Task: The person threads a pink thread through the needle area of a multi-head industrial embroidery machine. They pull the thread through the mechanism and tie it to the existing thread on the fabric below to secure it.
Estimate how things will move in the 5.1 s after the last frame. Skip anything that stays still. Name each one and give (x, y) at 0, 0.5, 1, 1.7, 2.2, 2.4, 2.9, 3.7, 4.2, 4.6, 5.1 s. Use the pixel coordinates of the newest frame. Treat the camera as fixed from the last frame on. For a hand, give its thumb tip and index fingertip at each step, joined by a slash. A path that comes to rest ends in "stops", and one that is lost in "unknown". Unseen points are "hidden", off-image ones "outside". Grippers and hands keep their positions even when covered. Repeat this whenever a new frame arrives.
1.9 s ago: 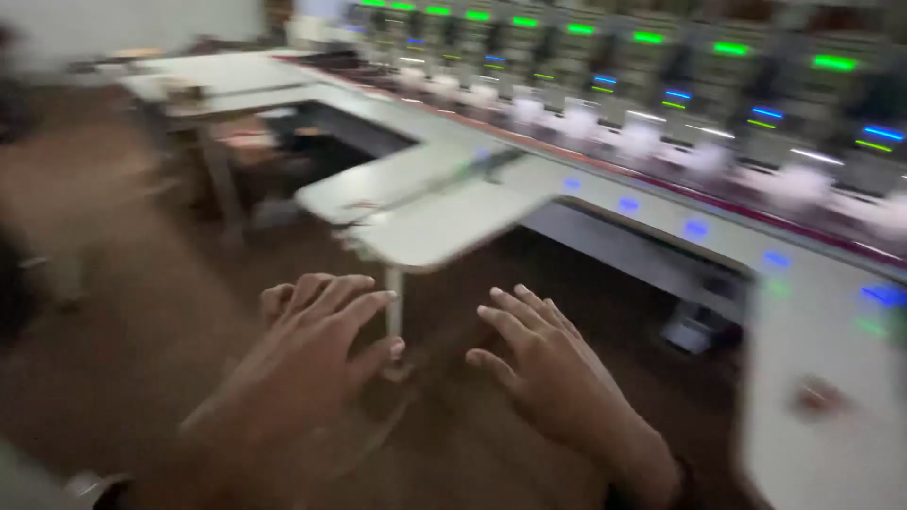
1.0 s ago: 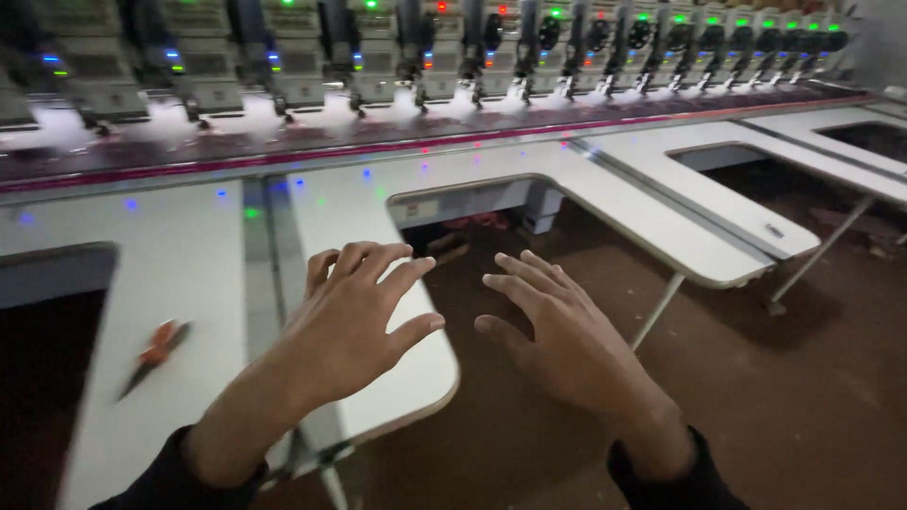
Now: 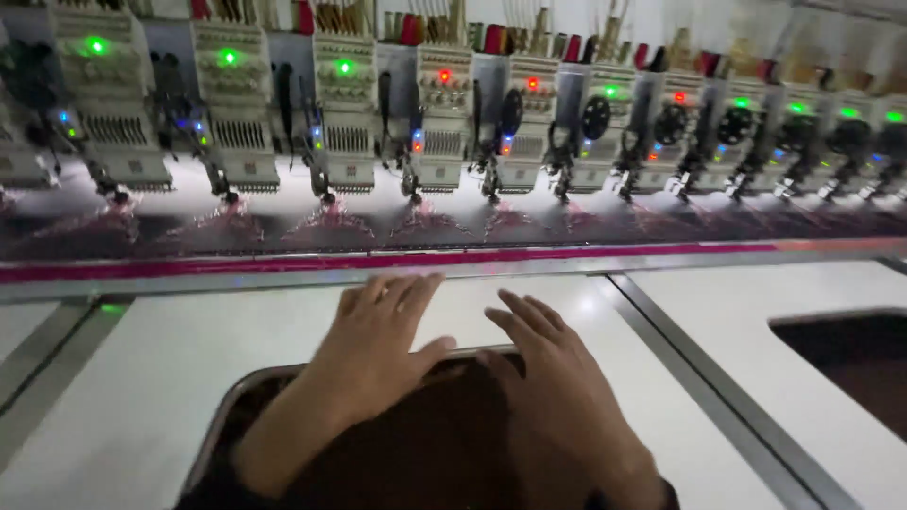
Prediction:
left hand: (453, 339)/(438, 274) (448, 222)/(437, 192) (438, 174)/(434, 164) (425, 167)/(421, 161) (423, 162)/(420, 160) (425, 159)/(423, 162) (426, 168)/(423, 172) (420, 176)/(421, 183) (424, 168)/(423, 171) stops
right hand: (481, 356)/(487, 313) (468, 223)/(465, 204) (453, 173)/(447, 160) (427, 170)/(424, 163) (424, 165)/(424, 161) (431, 173)/(430, 170) (431, 163)/(430, 166) (427, 172)/(417, 169) (430, 167)/(425, 167) (433, 159)/(431, 157) (433, 158)/(430, 157)

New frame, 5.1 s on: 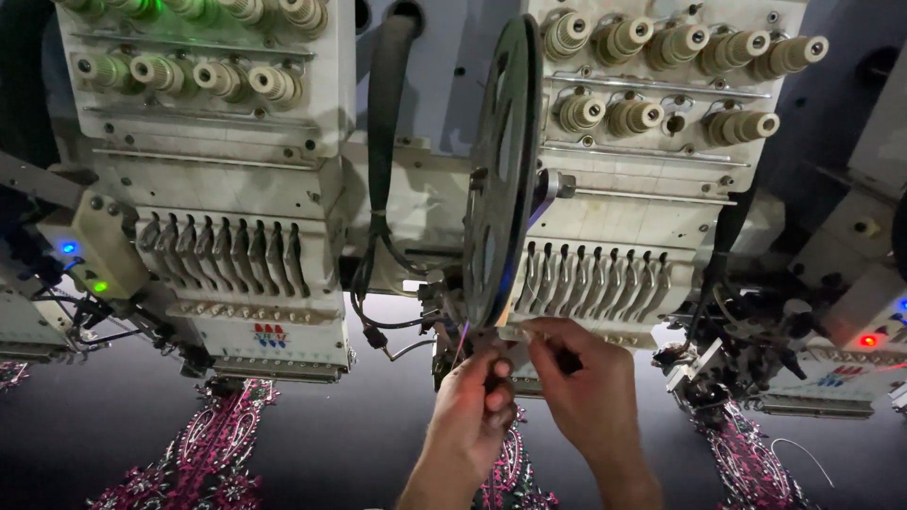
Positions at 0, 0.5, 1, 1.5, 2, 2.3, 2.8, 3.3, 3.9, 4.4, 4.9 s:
thin pale pink thread: (509, 331) (511, 332) (510, 334) (512, 333) (512, 333) (508, 337) (499, 412) (503, 384) stops
left hand: (501, 347)/(500, 347) (502, 347)/(499, 348) (500, 346)/(499, 344) (502, 344)/(502, 345) (501, 350)/(499, 349) (500, 342)/(490, 354) (495, 419)/(488, 423) (485, 394)/(493, 396) (488, 389)/(493, 401) (486, 388)/(496, 401) (485, 389)/(485, 408)
right hand: (534, 340)/(525, 329) (537, 342)/(527, 330) (533, 346)/(523, 336) (534, 344)/(526, 335) (534, 345)/(525, 332) (525, 346)/(517, 338) (497, 414)/(505, 419) (521, 374)/(516, 374) (518, 378)/(513, 374) (517, 375)/(511, 369) (507, 384)/(501, 381)

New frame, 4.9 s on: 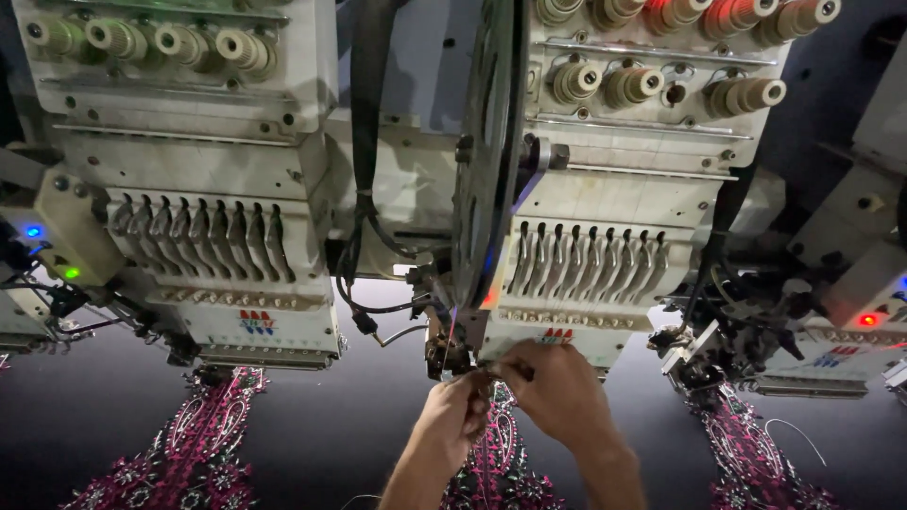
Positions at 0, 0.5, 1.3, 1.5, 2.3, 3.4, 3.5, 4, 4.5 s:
thin pale pink thread: (490, 373) (476, 406) (486, 386) (487, 385) (485, 385) (484, 381) (486, 382) (492, 392) (493, 426)
left hand: (480, 375)/(480, 394) (460, 408)/(451, 427) (478, 386)/(484, 382) (476, 386)/(487, 381) (471, 387)/(484, 375) (470, 389)/(489, 373) (470, 388)/(488, 371) (493, 391)/(495, 390) (476, 432)/(482, 443)
right hand: (501, 370)/(495, 367) (485, 411)/(474, 403) (489, 390)/(503, 414) (490, 391)/(500, 411) (488, 386)/(491, 399) (493, 390)/(492, 382) (494, 389)/(493, 387) (481, 425)/(478, 423) (497, 423)/(496, 424)

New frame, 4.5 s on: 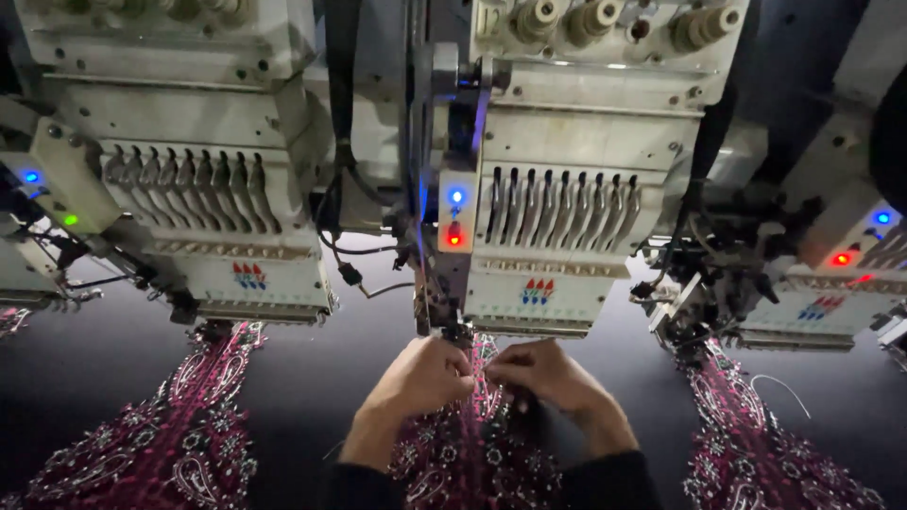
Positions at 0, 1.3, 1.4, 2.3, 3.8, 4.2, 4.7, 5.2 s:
thin pale pink thread: (480, 380) (476, 386) (479, 380) (475, 368) (459, 375) (463, 352) (470, 347) (470, 347)
left hand: (464, 384)/(469, 394) (463, 381)/(464, 388) (462, 379)/(462, 391) (475, 350)/(456, 380) (459, 364)/(450, 385) (463, 346)/(461, 346) (458, 346)/(474, 338) (457, 347)/(474, 340)
right hand: (485, 377)/(485, 379) (483, 382)/(484, 393) (491, 364)/(491, 358) (468, 386)/(466, 393) (465, 379)/(455, 380) (470, 355)/(470, 365) (478, 353)/(487, 374) (479, 355)/(499, 374)

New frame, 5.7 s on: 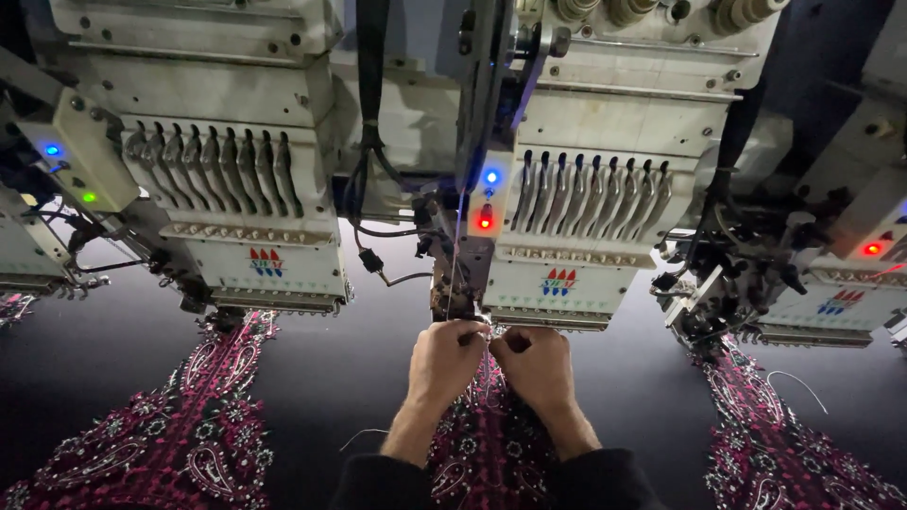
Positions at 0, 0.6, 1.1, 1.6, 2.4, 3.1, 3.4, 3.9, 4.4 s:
left hand: (482, 336)/(491, 328) (478, 333)/(488, 323) (481, 336)/(488, 326) (481, 335)/(490, 326) (489, 327)/(489, 323) (450, 335)/(460, 337) (472, 335)/(480, 344) (465, 336)/(475, 331) (385, 312)/(379, 318)
right hand: (496, 346)/(500, 349) (494, 347)/(499, 350) (494, 346)/(500, 348) (493, 348)/(499, 347) (492, 347)/(500, 330) (489, 347)/(494, 336) stops

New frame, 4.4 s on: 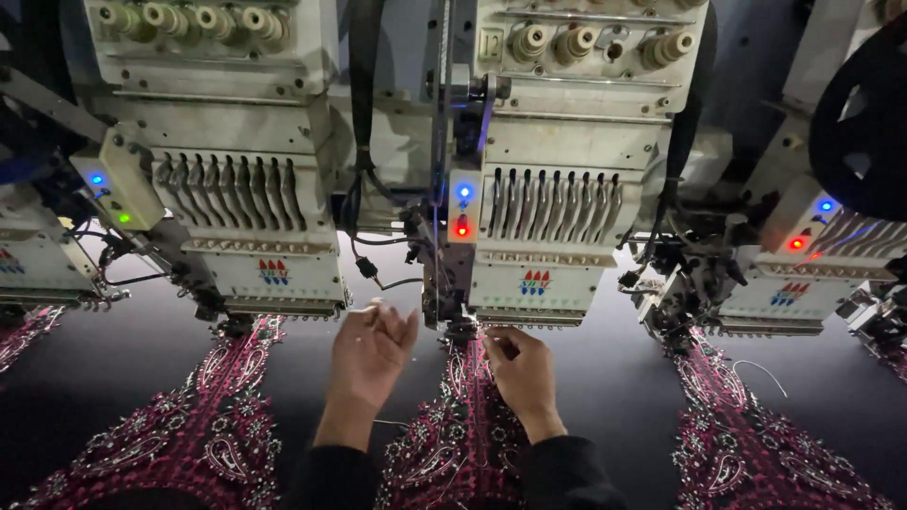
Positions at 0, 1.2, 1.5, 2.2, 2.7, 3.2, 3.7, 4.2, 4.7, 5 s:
thin pale pink thread: (473, 331) (473, 360) (472, 365) (473, 366) (476, 368) (474, 399) (473, 400) (478, 404) (491, 423) hidden
left hand: (381, 313)/(375, 319) (457, 362)/(463, 367) (461, 369)/(465, 373) (463, 369)/(470, 367) (462, 360)/(475, 358) (480, 375)/(493, 380) (479, 375)/(489, 381) (491, 388)/(479, 380) (528, 378)/(499, 385) (531, 417)/(544, 415)
right hand: (485, 340)/(482, 339) (488, 356)/(478, 342) (477, 348)/(470, 337) (485, 342)/(481, 325) (487, 340)/(486, 328) (504, 316)/(484, 312) (486, 328)/(479, 316) (492, 303)/(469, 352) (653, 356)/(644, 364) (681, 352)/(664, 349)

